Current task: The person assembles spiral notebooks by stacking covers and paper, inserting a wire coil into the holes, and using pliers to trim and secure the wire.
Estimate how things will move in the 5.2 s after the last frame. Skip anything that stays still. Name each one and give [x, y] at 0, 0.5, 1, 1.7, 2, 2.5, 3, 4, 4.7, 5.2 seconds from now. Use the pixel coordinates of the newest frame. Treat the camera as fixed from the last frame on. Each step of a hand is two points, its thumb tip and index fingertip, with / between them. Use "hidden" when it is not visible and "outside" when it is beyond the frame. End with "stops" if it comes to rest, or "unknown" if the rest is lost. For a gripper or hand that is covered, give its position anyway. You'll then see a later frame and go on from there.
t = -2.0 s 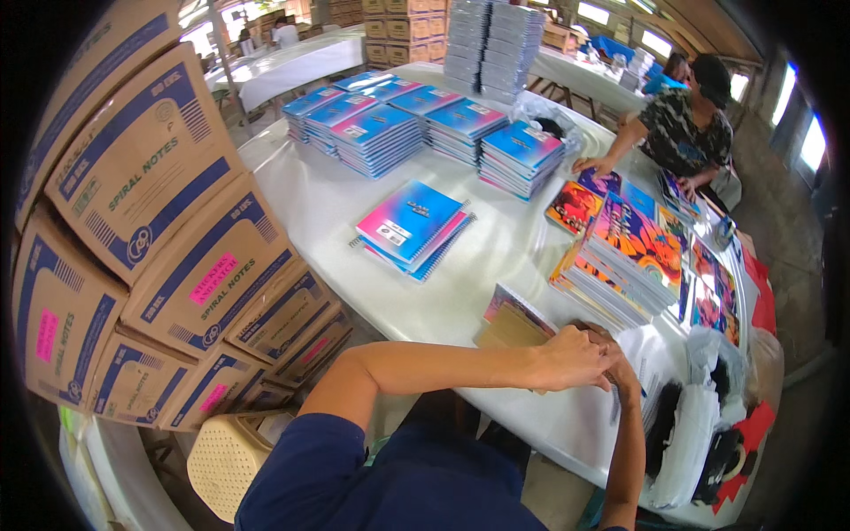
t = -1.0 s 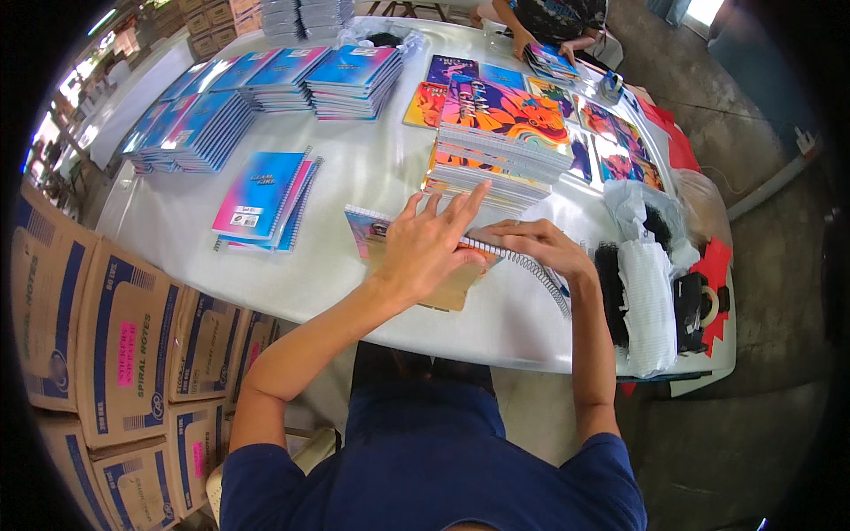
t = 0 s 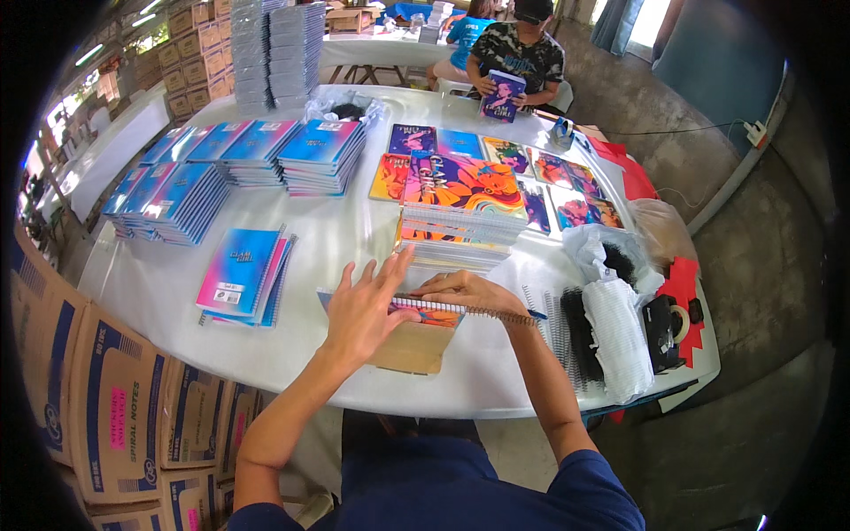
blue-pink and orange notebook: [398, 313] [393, 314] [393, 305] [409, 313] [405, 305] [389, 307] [384, 296] [381, 296] [259, 232] [274, 255]
black wire coil: [465, 309] [445, 304] [412, 297] [412, 301] [408, 290] [426, 325] [427, 304] [428, 302] [267, 223] [254, 222]
brown rubber pad: [436, 292] [408, 287] [396, 269] [387, 278] [440, 281] [460, 305] stops
blue-handled pliers: [534, 315] [534, 315] [534, 315] [534, 315] [534, 315] [510, 315] [522, 313] [443, 363] [498, 309] [511, 314]
left hand: [415, 322]/[408, 247] [392, 320]/[381, 245] [355, 300]/[317, 247] [365, 300]/[341, 257] [354, 273]/[366, 259] [405, 359]/[417, 315] [417, 343]/[415, 303] [399, 341]/[414, 295] [242, 254]/[242, 211] [191, 260]/[208, 202]
right hand: [430, 298]/[420, 294] [419, 293]/[405, 290] [423, 252]/[397, 267] [410, 269]/[390, 279] [450, 294]/[446, 285] [511, 328]/[518, 304] [502, 321]/[504, 294] [440, 372]/[432, 344] [506, 310]/[508, 297] [333, 289]/[329, 253]

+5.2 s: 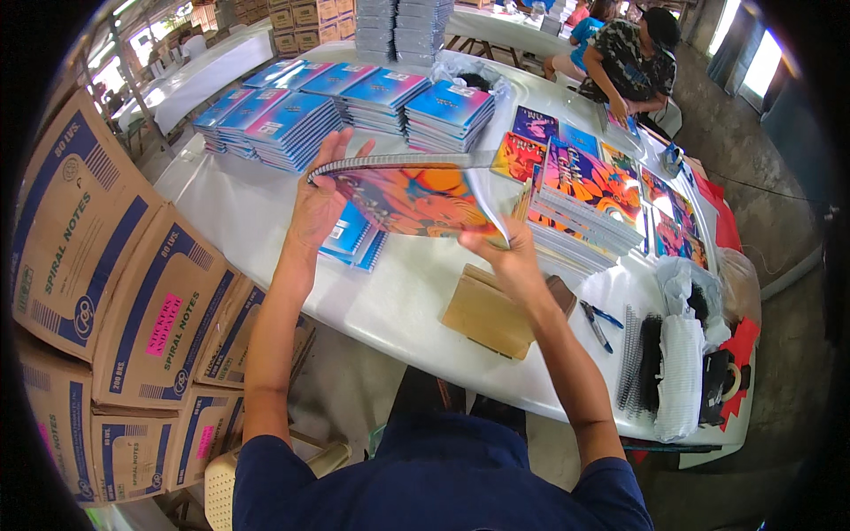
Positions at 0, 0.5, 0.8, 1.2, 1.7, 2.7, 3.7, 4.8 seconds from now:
blue-pink and orange notebook: [412, 199] [335, 209] [342, 209] [351, 206] stops
blue-pink and orange notebook: [594, 186] [594, 186] [594, 186] [606, 186] [553, 280] [515, 296] [527, 296] [524, 298]
black wire coil: hidden hidden hidden hidden hidden hidden [633, 327] [617, 342]
left hand: [312, 181]/[340, 129] [314, 208]/[314, 183] [324, 192]/[317, 160] [473, 187]/[464, 135] [506, 251]/[515, 234] [480, 289]/[469, 237] [561, 315]/[579, 277] [564, 320]/[581, 289]
right hand: [457, 249]/[459, 213] [453, 224]/[443, 197] [634, 212]/[636, 235] [648, 212]/[652, 218] [581, 322]/[587, 316] [533, 335]/[560, 307] [609, 309]/[608, 299] [587, 330]/[589, 312]

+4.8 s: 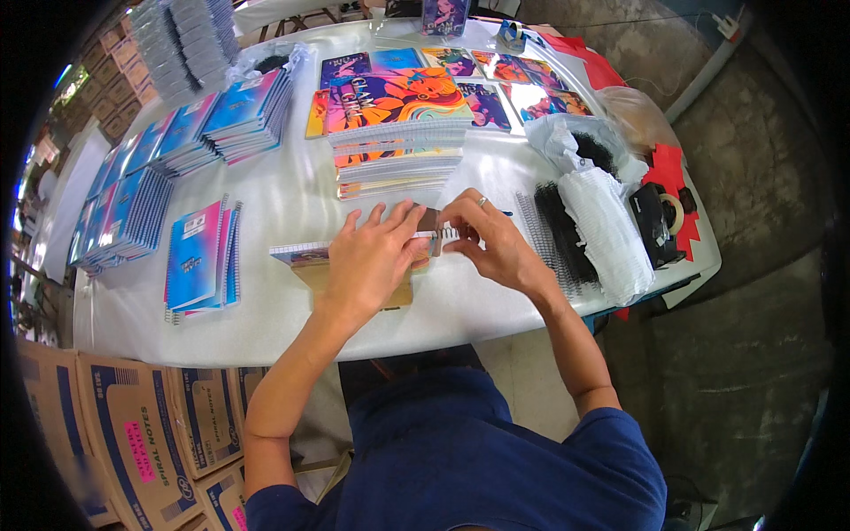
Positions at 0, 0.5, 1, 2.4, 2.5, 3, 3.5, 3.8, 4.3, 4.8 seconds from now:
black wire coil: [491, 239] [481, 253] [458, 239] [423, 237] [421, 236] [425, 238] [462, 236] [461, 234] [442, 230] [416, 236]
brown rubber pad: [428, 222] [417, 219] [423, 230] hidden hidden hidden [433, 206] [425, 214] [412, 205] [377, 217]
left hand: [421, 246]/[422, 206] [435, 275]/[433, 226] [423, 260]/[403, 176] [401, 249]/[405, 214] [403, 249]/[407, 215] [409, 246]/[407, 202] [409, 255]/[402, 191] [409, 253]/[380, 168] [387, 252]/[364, 170] [371, 251]/[341, 170]
right hand: [450, 244]/[439, 225] [453, 236]/[444, 231] [447, 221]/[429, 222] [422, 250]/[422, 234] [422, 249]/[424, 233] [426, 249]/[425, 231] [444, 220]/[432, 209] [450, 208]/[420, 205] [434, 210]/[410, 215] [393, 217]/[383, 217]

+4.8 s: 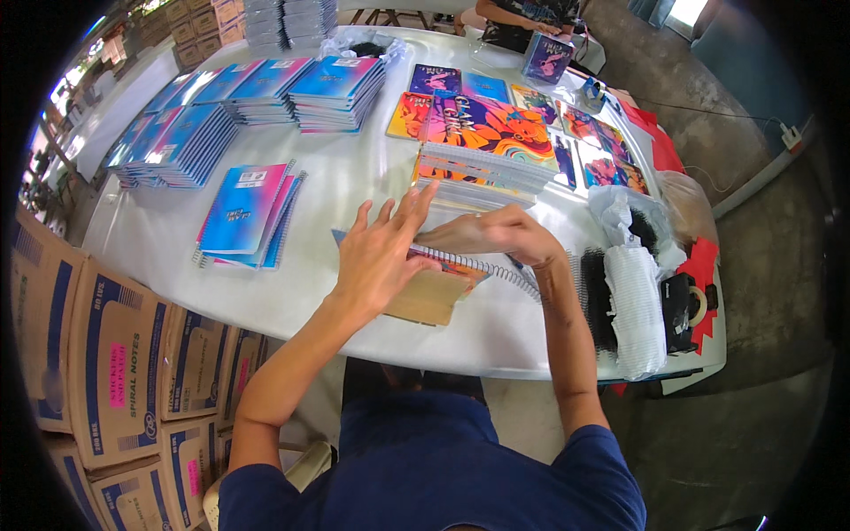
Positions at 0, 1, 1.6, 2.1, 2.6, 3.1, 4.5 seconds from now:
blue-pink and orange notebook: [412, 263] [413, 251] [425, 256] [428, 257] [407, 232] [398, 244] [243, 205]
black wire coil: [478, 264] [436, 243] [431, 244] [430, 241] [410, 236] [445, 255] [264, 214]
brown rubber pad: [458, 236] [403, 227] [409, 218] [434, 234] [452, 247] stops
blue-handled pliers: [519, 265] [519, 265] [519, 265] [519, 265] [531, 260] [483, 327] [529, 271]
left hand: [431, 264]/[434, 181] [384, 243]/[335, 163] [373, 242]/[325, 187] [370, 233]/[369, 194] [384, 280]/[379, 203] [433, 298]/[435, 254] [325, 204]/[321, 162]
right hand: [465, 240]/[450, 235] [418, 223]/[417, 224] [419, 214]/[411, 223] [432, 251]/[424, 242] [498, 274]/[498, 247] [460, 342]/[458, 310] [544, 143]/[559, 151]

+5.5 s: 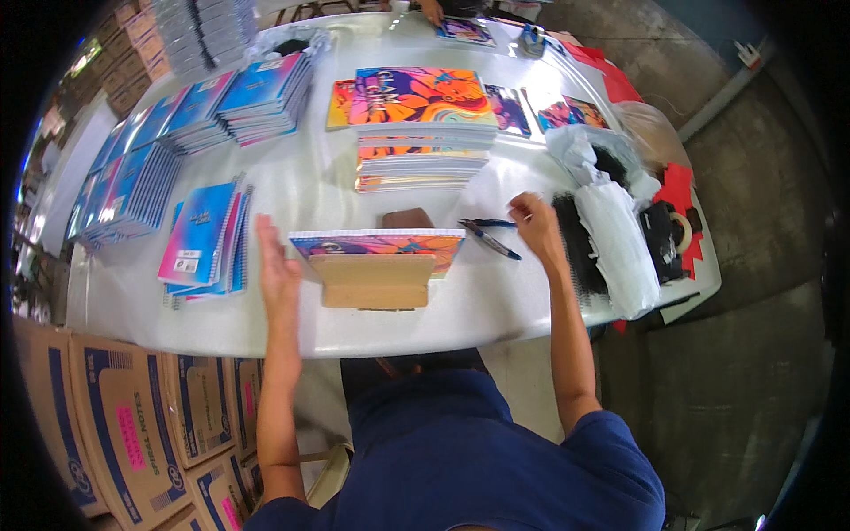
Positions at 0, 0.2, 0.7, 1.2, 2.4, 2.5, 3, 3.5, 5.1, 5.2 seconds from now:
blue-pink and orange notebook: [379, 247] [379, 247] [375, 248] [369, 249] [365, 252] [367, 250] [359, 251] [362, 249] [374, 239] [376, 240]
black wire coil: hidden [530, 218] [531, 236] [507, 247] [490, 237] [488, 242] [472, 253] [457, 252] [384, 231] [386, 232]
brown rubber pad: [408, 220] [408, 220] [408, 220] hidden [448, 218] [456, 226] [437, 235] [415, 231] [372, 216] [375, 211]
left hand: [296, 260]/[262, 219] [277, 252]/[228, 214] [431, 249]/[420, 185] [444, 249]/[448, 207] [439, 261]/[425, 165] [438, 262]/[425, 164] [428, 261]/[418, 165] [405, 260]/[395, 167] [335, 239]/[269, 193] [335, 240]/[270, 194]
right hand: [511, 212]/[512, 206] [527, 214]/[538, 210] [488, 238]/[480, 224] [474, 252]/[469, 238] [476, 226]/[451, 220] [497, 227]/[463, 219] [470, 242]/[445, 233] [443, 231]/[423, 227] [393, 218]/[383, 212] [394, 216]/[384, 209]

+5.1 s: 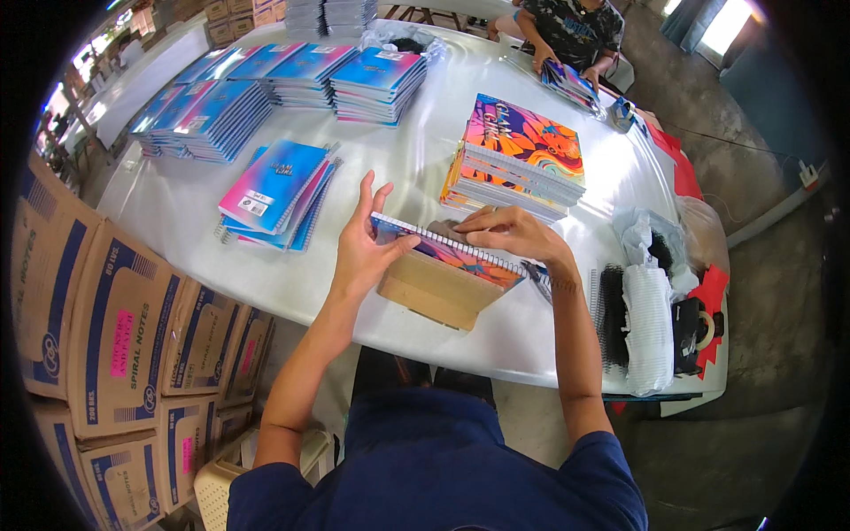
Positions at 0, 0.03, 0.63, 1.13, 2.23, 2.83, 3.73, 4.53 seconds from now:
blue-pink and orange notebook: [446, 252] [448, 254] [462, 262] [467, 258] [443, 240] [290, 104] [274, 188] [277, 186]
blue-pink and orange notebook: [525, 138] [525, 138] [525, 138] [525, 138] [525, 138] [525, 138] [525, 138] [547, 142]
black wire coil: [465, 248] [467, 250] [467, 248] [469, 240] [482, 256] [284, 87] hidden hidden
brown rubber pad: [449, 231] [453, 228] [445, 225] [476, 234] [474, 246] stops
blue-handled pliers: [537, 277] [537, 277] [537, 277] [537, 277] [481, 331] [511, 308] [545, 283] [545, 283]
left hand: [418, 240]/[369, 174] [417, 240]/[370, 175] [412, 235]/[381, 180] [424, 212]/[431, 193] [453, 293]/[475, 251] [241, 136]/[250, 93] [246, 189]/[246, 159] [468, 129]/[444, 91]
right hand: [480, 240]/[467, 231] [481, 238]/[469, 229] [474, 227]/[462, 222] [474, 262]/[469, 240] [485, 337]/[473, 326] [513, 249]/[543, 211] [553, 149]/[580, 150] [601, 178]/[606, 183]

